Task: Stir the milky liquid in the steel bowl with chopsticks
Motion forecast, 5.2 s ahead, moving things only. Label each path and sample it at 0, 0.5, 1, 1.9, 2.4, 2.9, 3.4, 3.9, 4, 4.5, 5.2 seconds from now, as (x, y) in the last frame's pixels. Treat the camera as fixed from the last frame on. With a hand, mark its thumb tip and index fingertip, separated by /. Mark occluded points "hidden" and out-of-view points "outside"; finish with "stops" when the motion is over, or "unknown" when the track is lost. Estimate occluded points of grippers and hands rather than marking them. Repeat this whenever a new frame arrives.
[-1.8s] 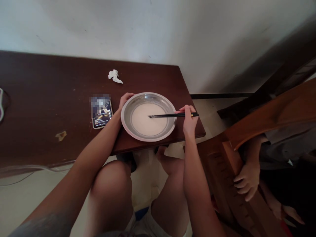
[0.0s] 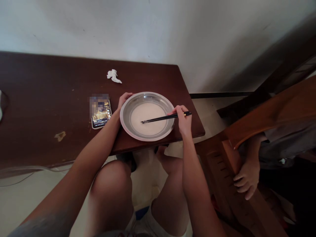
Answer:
pair of black chopsticks: (166, 118) (166, 115) (172, 115) (173, 117) (171, 119) (166, 119) (166, 116) (170, 114) (174, 117) (171, 119) (174, 115)

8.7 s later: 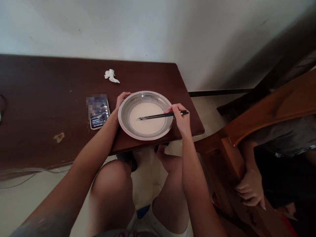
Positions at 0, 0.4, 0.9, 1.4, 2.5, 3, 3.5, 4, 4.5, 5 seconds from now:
pair of black chopsticks: (164, 115) (165, 116) (170, 113) (172, 113) (165, 114) (170, 113) (173, 116) (167, 117) (166, 114) (170, 114)
right hand: (176, 105)/(172, 111) (177, 104)/(173, 110) (181, 104)/(176, 110) (184, 103)/(178, 110) (177, 104)/(172, 110) (182, 102)/(176, 109) (184, 103)/(178, 110) (180, 104)/(175, 111) (178, 104)/(173, 111) (181, 104)/(175, 110)

